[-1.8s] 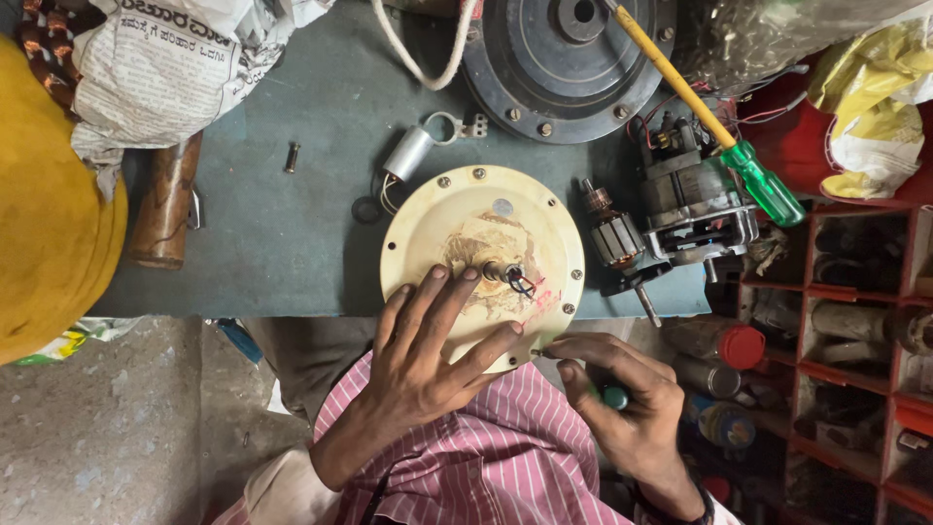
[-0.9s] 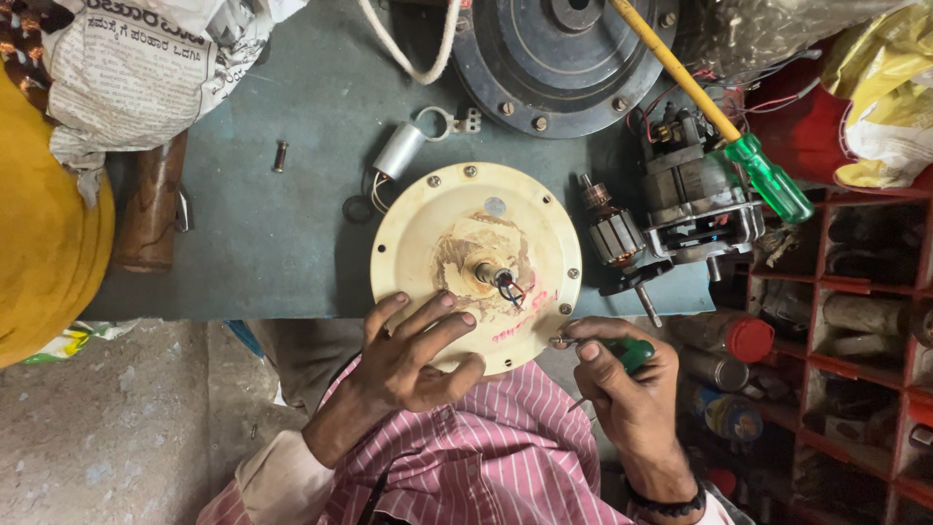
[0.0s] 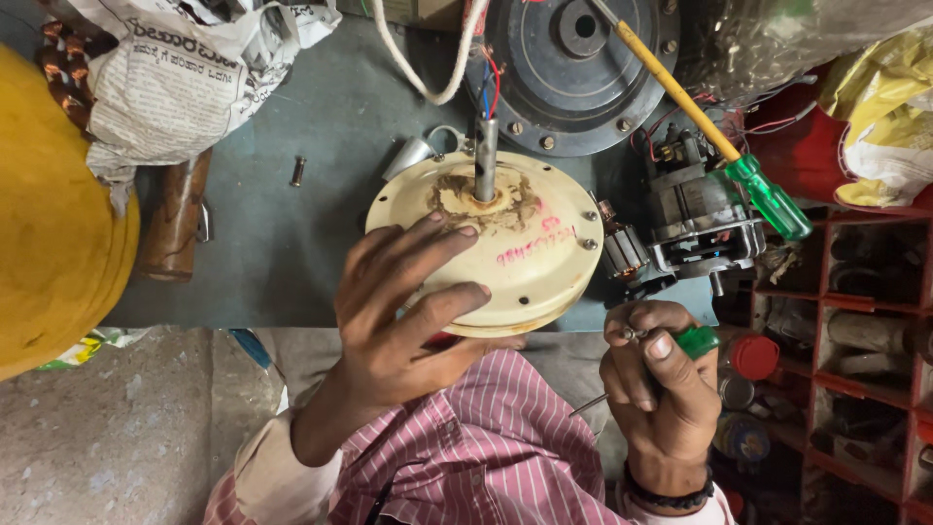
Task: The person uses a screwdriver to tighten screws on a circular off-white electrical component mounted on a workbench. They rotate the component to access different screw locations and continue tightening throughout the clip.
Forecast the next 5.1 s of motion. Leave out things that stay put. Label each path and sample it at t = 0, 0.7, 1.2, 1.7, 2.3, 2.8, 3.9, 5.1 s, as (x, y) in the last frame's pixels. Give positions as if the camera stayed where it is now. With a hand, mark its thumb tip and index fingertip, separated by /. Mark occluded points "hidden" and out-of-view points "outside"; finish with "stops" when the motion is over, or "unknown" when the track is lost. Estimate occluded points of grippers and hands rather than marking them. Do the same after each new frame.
round off-white fan motor housing: (484, 245) (472, 231) (464, 238) stops
small green-handled screwdriver: (678, 350) (674, 335) (645, 324) (625, 318) (623, 326) (538, 357) (542, 281) (542, 281)
small metal screw: (633, 335) (613, 317) (591, 308) (576, 308) (569, 313) (474, 348) (345, 150) (345, 150)
left hand: (519, 352)/(475, 298) (451, 315)/(467, 302) (469, 355)/(410, 250) (465, 364)/(407, 225) (463, 347)/(405, 237) (468, 360)/(454, 334) (460, 343)/(374, 209) (458, 347)/(383, 209)
right hand: (664, 343)/(643, 321) (643, 325)/(627, 305) (620, 315)/(608, 297) (602, 310)/(589, 297) (596, 316)/(583, 301) (497, 359)/(486, 340) (481, 326)/(558, 208) (494, 330)/(550, 201)

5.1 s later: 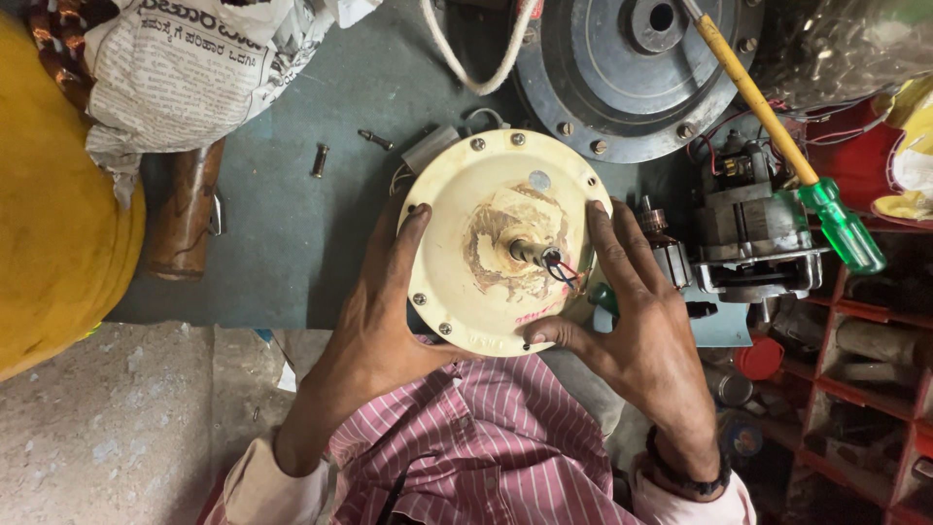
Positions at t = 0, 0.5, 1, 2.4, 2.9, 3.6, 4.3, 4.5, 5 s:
small green-handled screwdriver: (604, 298) (604, 298) (604, 298) (604, 298) (604, 298) (705, 394) (609, 426) (608, 419) (602, 395)
small metal screw: (376, 139) (376, 139) (376, 139) (376, 139) (376, 139) hidden hidden hidden (540, 340)
left hand: (486, 355)/(417, 207) (486, 351)/(414, 210) (487, 351)/(416, 211) (469, 355)/(427, 197) (481, 349)/(428, 198) (380, 163)/(383, 131) (539, 372)/(534, 351) (543, 357)/(535, 339) (524, 361)/(534, 328)
right hand: (529, 343)/(601, 207) (520, 338)/(608, 213) (514, 336)/(614, 226) (560, 322)/(592, 196) (552, 321)/(600, 197) (641, 341)/(653, 318) (564, 367)/(560, 336) (561, 359)/(560, 334) (557, 344)/(564, 324)

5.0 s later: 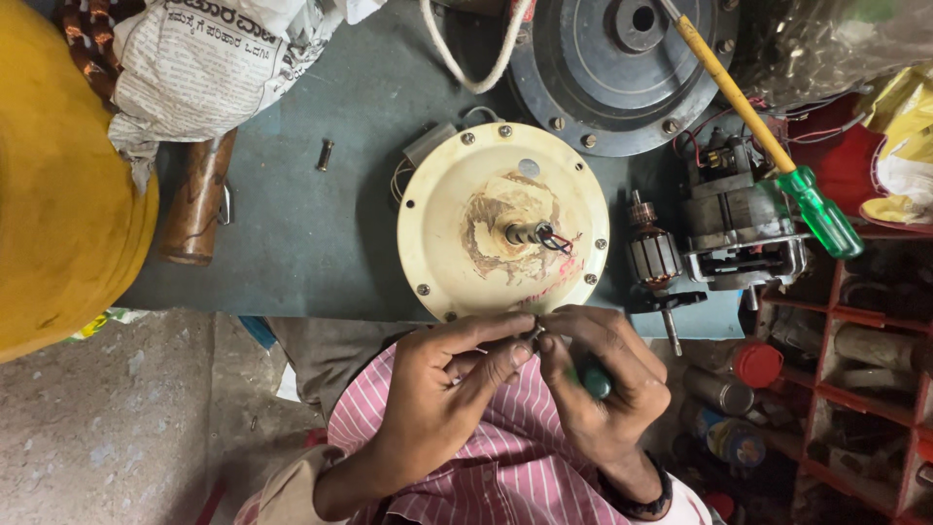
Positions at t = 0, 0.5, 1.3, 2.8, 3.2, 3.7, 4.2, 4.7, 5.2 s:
small green-handled screwdriver: (593, 381) (579, 404) (599, 369) (559, 383) (572, 375) (585, 350) (564, 368) (518, 366) (549, 366)
small metal screw: (535, 334) (531, 333) (545, 335) hidden hidden (553, 321) hidden hidden hidden
left hand: (520, 354)/(529, 323) (521, 351)/(523, 312) (525, 356)/(553, 315) (511, 352)/(453, 246) (509, 353)/(457, 259) (504, 347)/(464, 276) (480, 340)/(454, 275) (442, 322)/(440, 278) (466, 336)/(430, 258)
right hand: (552, 339)/(558, 318) (533, 367)/(549, 334) (546, 353)/(555, 322) (562, 370)/(527, 330) (558, 356)/(538, 326) (565, 346)/(566, 313) (536, 347)/(541, 322) (500, 362)/(498, 331) (525, 356)/(527, 326)

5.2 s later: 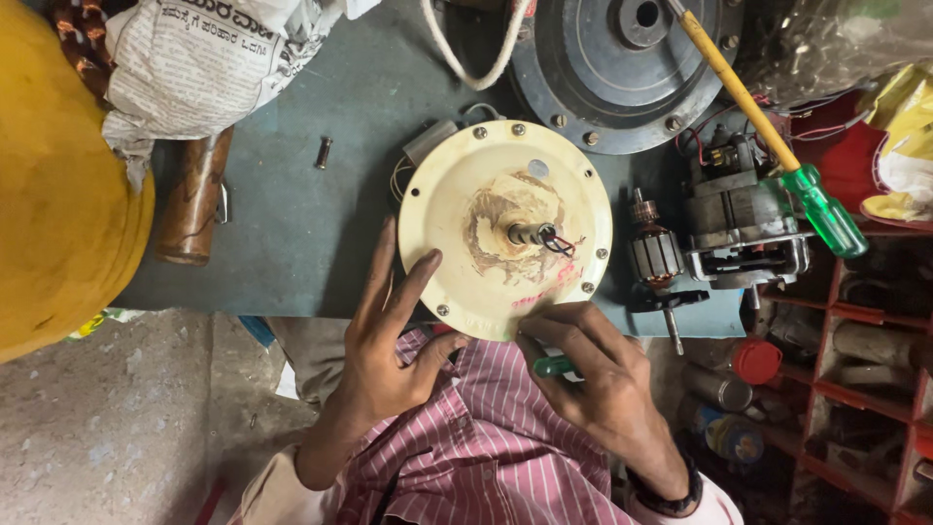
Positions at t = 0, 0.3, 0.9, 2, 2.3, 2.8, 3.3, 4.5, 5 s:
small green-handled screwdriver: (553, 366) (547, 367) (530, 373) (518, 377) (517, 381) (516, 386) (525, 387) (569, 388) (556, 399)
left hand: (468, 335)/(433, 256) (456, 331)/(429, 257) (446, 321)/(434, 265) (474, 341)/(446, 269) (473, 342)/(449, 272) (460, 336)/(452, 269) (476, 340)/(452, 275) stops
right hand: (528, 356)/(531, 325) (520, 366)/(524, 325) (502, 366)/(508, 329) (515, 367)/(514, 327) (519, 370)/(515, 327) (520, 383)/(514, 326) (524, 382)/(525, 332) (538, 349)/(542, 329) (533, 362)/(530, 334)

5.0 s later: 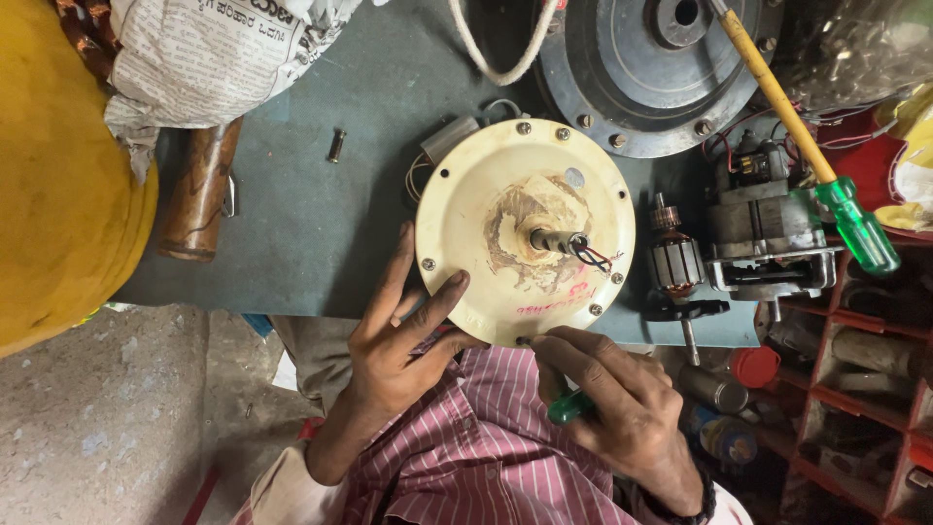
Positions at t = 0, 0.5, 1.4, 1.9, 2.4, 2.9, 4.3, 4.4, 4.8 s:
small green-handled screwdriver: (570, 405) (569, 404) (551, 395) (553, 388) hidden hidden (545, 362) stops
small metal screw: (337, 144) (337, 144) (337, 144) (337, 144) (337, 144) (337, 144) hidden hidden (384, 231)
left hand: (486, 339)/(465, 281) (481, 334)/(463, 280) (475, 342)/(452, 293) (479, 342)/(451, 299) (473, 340)/(451, 294) (473, 342)/(450, 292) (349, 144)/(351, 121) (352, 145)/(350, 123) (376, 231)/(364, 199)
right hand: (546, 366)/(545, 337) (547, 368)/(546, 339) (538, 379)/(531, 335) (542, 379)/(537, 334) (510, 344)/(521, 333) (503, 353)/(532, 333) (497, 338)/(528, 331) (510, 344)/(529, 331) (507, 340)/(536, 327)

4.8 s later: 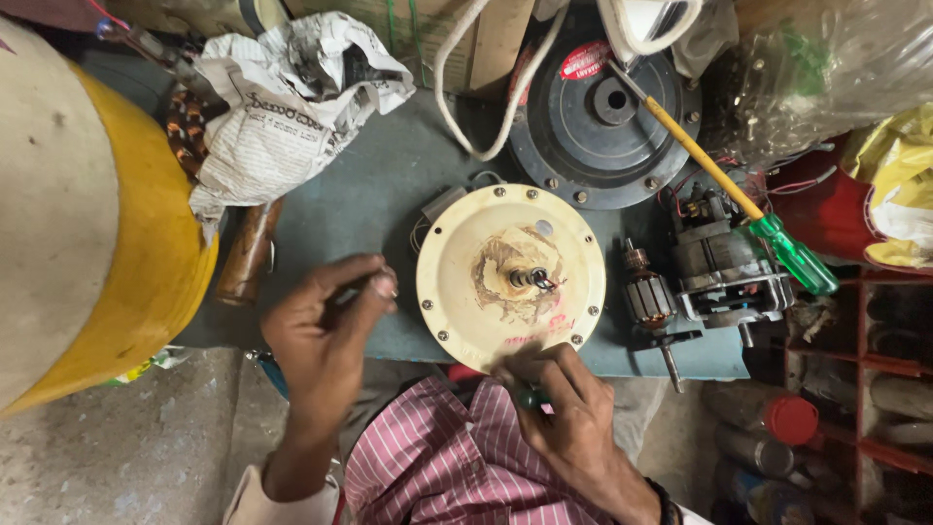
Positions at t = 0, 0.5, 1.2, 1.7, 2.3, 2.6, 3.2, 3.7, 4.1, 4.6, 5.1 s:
small green-handled screwdriver: (534, 397) (563, 460) (572, 438) (572, 465) (660, 436) (700, 444) (600, 401) (553, 405) (552, 418) stops
small metal screw: (388, 286) (519, 368) (554, 348) (565, 380) (623, 337) (648, 342) (543, 365) hidden hidden hidden hidden
left hand: (381, 285)/(372, 262) (506, 383)/(512, 354) (529, 389)/(538, 361) (546, 391)/(555, 391) (538, 378)/(537, 362) (487, 379)/(493, 371) (501, 395)/(489, 367) (497, 377)/(492, 374) (500, 383)/(490, 384) stops
right hand: (496, 377)/(519, 363) (517, 394)/(532, 365) (549, 371)/(565, 364) (551, 404)/(576, 391) (650, 366)/(653, 350) (672, 365)/(673, 354) (566, 376)/(554, 361) (559, 409)/(523, 359) (551, 398)/(530, 366) (535, 393)/(532, 366) (543, 396)/(534, 365)

